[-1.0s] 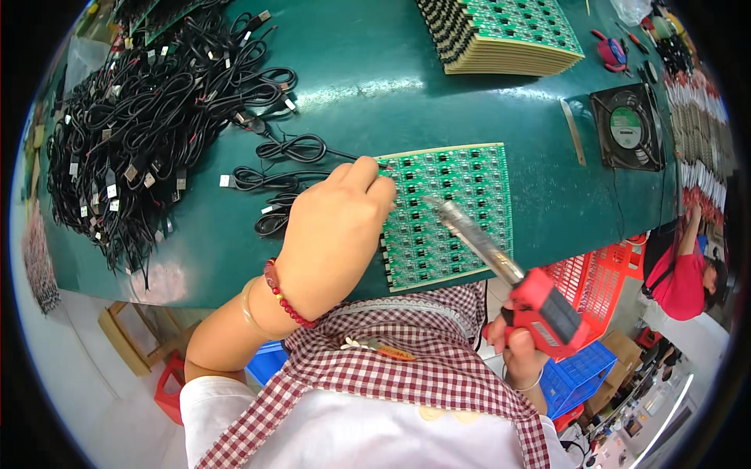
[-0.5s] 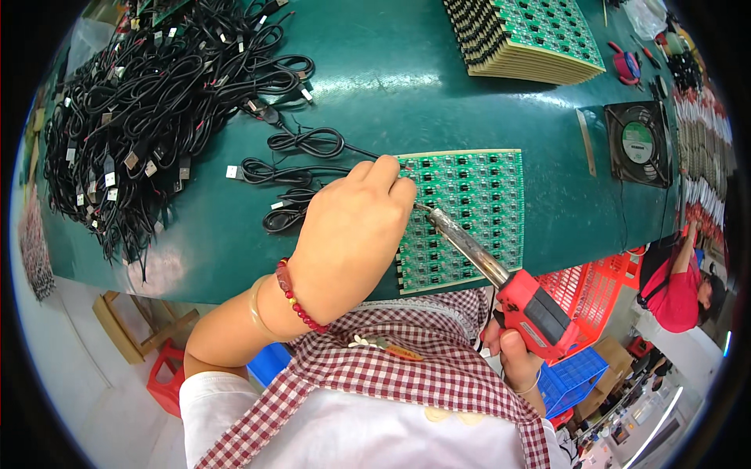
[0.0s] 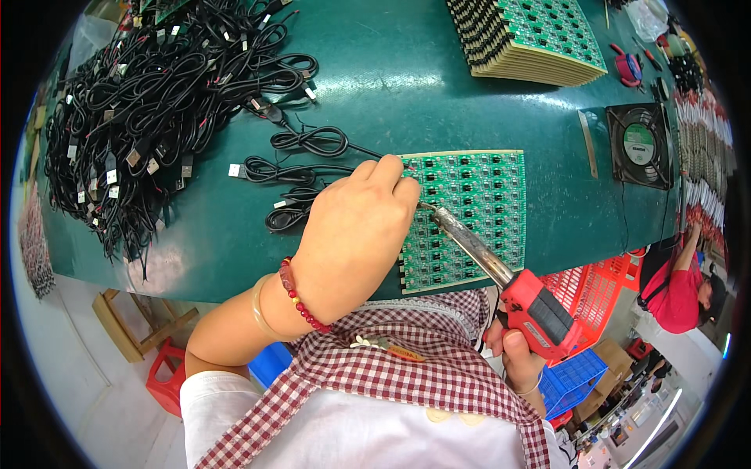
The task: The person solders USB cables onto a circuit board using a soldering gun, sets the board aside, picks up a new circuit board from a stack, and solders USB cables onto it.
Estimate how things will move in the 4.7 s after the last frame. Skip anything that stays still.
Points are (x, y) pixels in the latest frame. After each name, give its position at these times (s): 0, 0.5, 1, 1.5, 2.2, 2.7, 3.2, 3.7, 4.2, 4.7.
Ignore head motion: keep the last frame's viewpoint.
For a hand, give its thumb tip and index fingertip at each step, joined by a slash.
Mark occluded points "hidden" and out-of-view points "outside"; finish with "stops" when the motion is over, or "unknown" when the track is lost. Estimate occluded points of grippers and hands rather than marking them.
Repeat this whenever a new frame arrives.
right hand: (504, 335)/(497, 322) (504, 337)/(500, 303) (501, 334)/(493, 331) (501, 333)/(493, 337) (507, 341)/(503, 304) (515, 339)/(508, 304) (512, 342)/(506, 308) (512, 337)/(506, 304) (510, 335)/(501, 301) (499, 339)/(489, 310)

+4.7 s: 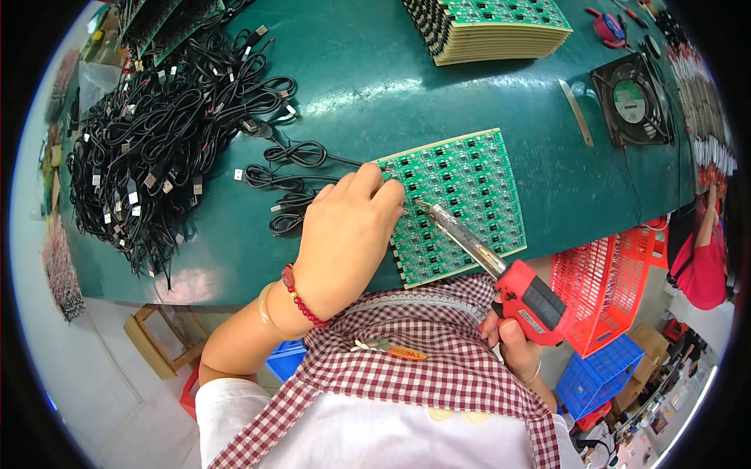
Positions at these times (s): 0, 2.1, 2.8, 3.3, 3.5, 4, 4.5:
red soldering gun: (523, 293) (575, 282) (584, 270) (578, 270) (577, 284) (572, 273) (568, 276)
coiled black USB cable: hidden hidden (253, 236) (264, 246) (269, 251) (285, 265) (288, 266)
left hand: (394, 209)/(391, 203) (333, 150)/(335, 121) (211, 179)/(214, 175) (290, 208)/(301, 173) (343, 205)/(359, 172) (375, 221)/(406, 205) (387, 229)/(404, 216)
right hand: (505, 325)/(497, 297) (554, 305)/(542, 276) (565, 293)/(553, 264) (561, 295)/(548, 265) (556, 310)/(544, 275) (554, 297)/(539, 272) (549, 300)/(536, 273)

